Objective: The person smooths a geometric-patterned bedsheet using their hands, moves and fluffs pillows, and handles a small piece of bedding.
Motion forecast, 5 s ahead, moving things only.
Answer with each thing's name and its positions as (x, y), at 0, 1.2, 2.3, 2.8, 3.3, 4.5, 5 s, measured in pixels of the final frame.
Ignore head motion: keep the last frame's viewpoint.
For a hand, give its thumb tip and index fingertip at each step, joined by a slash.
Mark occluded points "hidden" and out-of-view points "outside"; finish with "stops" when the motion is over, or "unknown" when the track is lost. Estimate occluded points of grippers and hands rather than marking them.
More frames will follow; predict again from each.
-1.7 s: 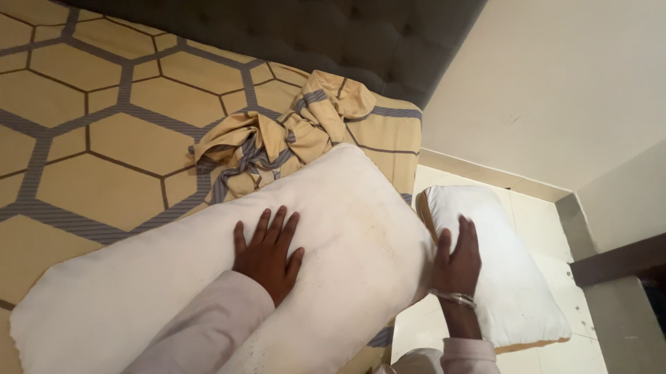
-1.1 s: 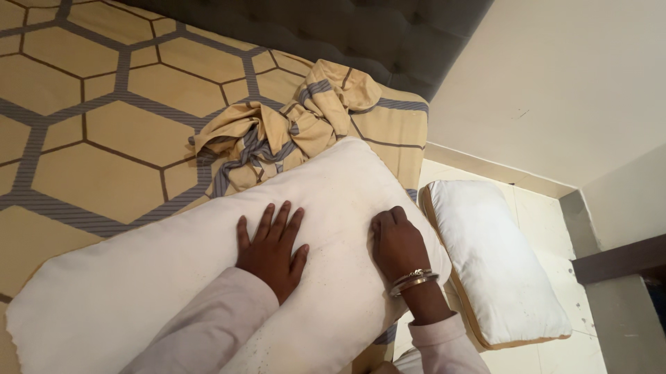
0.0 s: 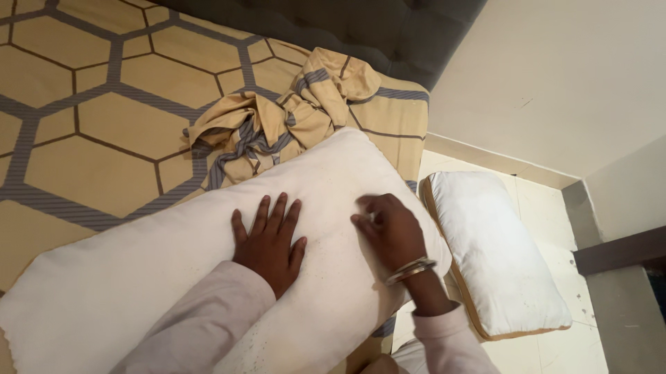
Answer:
left hand: (302, 239)/(296, 201) (358, 205)/(356, 205) (359, 204)/(352, 172) (326, 189)/(314, 161) (325, 189)/(309, 161) (315, 190)/(300, 159) (340, 188)/(323, 160)
right hand: (364, 215)/(367, 207) (366, 209)/(370, 202) (348, 221)/(354, 178) (332, 195)/(325, 169) (368, 167)/(393, 156) (349, 136)/(352, 137) (383, 136)/(382, 142)

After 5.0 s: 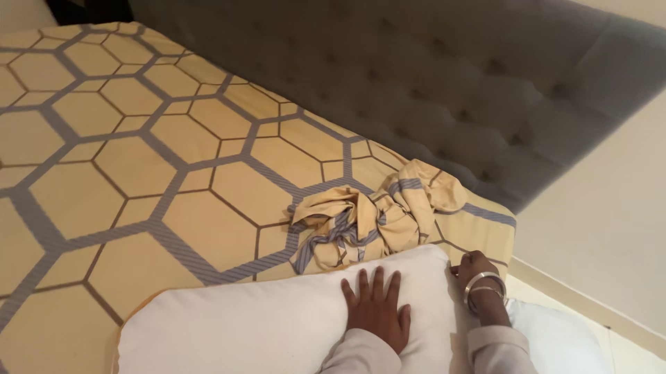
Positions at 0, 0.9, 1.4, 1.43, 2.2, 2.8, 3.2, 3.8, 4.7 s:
tan geometric-patterned pillowcase: (335, 220) (335, 220) (335, 220) (335, 220) (335, 220) (335, 220) (338, 213) (344, 232) (425, 160)
left hand: (408, 308)/(395, 272) (290, 322)/(273, 293) (241, 326)/(233, 296) (237, 329)/(230, 299) (229, 278)/(226, 274) (262, 317)/(263, 295) (317, 224)/(317, 195) (335, 233)/(343, 218) (378, 154)/(362, 100)
right hand: (461, 256)/(459, 261) (386, 306)/(407, 278) (280, 324)/(301, 289) (283, 325)/(305, 290) (268, 311)/(273, 291) (339, 333)/(367, 292) (340, 347)/(369, 305) (350, 263)/(364, 215) (521, 153)/(489, 142)

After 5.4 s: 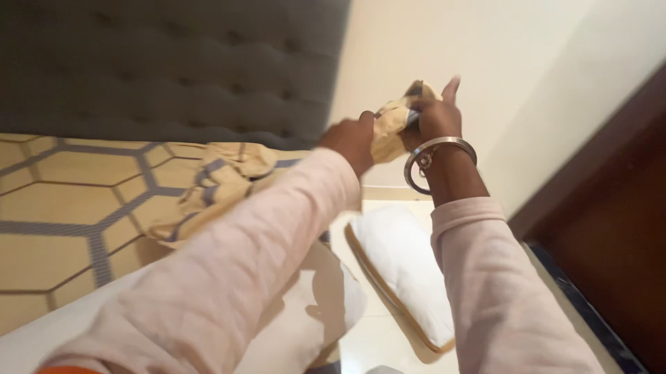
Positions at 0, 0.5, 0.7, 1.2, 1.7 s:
tan geometric-patterned pillowcase: (383, 143) (410, 154) (411, 158) (410, 116) (412, 160)
left hand: (366, 147)/(368, 126) (394, 76)/(398, 72) (380, 65)/(380, 63) (400, 23)/(414, 12) (306, 59)/(310, 56)
right hand: (416, 100)/(425, 81) (462, 127)/(480, 129) (464, 125)/(481, 117) (532, 61)/(519, 58) (482, 106)/(491, 105)

